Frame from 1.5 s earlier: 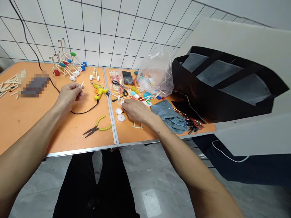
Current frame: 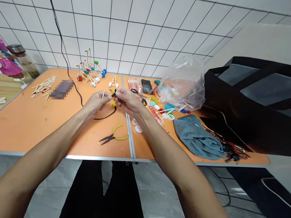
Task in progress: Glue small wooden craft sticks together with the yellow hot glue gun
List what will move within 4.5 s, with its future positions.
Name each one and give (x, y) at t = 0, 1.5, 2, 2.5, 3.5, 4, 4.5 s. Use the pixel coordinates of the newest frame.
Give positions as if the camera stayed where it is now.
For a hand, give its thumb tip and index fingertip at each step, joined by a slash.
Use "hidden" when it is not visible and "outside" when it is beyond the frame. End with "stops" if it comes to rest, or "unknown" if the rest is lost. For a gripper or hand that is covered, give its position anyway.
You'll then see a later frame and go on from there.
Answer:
short wooden stick: (103, 94) (96, 91) (96, 85) (94, 90) (103, 95) (100, 92) hidden
small black strip: (114, 94) (119, 94) (113, 113) (120, 101) (112, 104) (111, 98) (113, 93)
left hand: (116, 97)/(107, 98) (109, 88)/(107, 94) (102, 80)/(101, 85) (104, 90)/(104, 92) (111, 96)/(108, 98) (111, 93)/(105, 94) unknown
right hand: (111, 93)/(115, 94) (114, 91)/(121, 94) (108, 114)/(113, 112) (116, 101)/(122, 99) (113, 104)/(114, 103) (109, 101)/(111, 100) (110, 96)/(114, 97)

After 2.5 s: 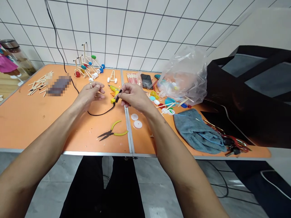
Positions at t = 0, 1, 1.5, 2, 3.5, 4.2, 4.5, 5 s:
short wooden stick: (92, 86) (101, 90) (97, 87) hidden (107, 89) (107, 90) (105, 88) (108, 90)
small black strip: (118, 96) (111, 99) (109, 93) (111, 88) (114, 89) (110, 93) stops
left hand: (102, 86)/(102, 87) (109, 92)/(106, 93) (109, 88)/(103, 90) unknown
right hand: (114, 97)/(120, 94) (112, 100)/(113, 99) (107, 96)/(109, 95) (108, 91)/(112, 92) (109, 93)/(115, 94) (108, 97)/(111, 97) (111, 90)/(113, 93) (107, 93)/(110, 95)

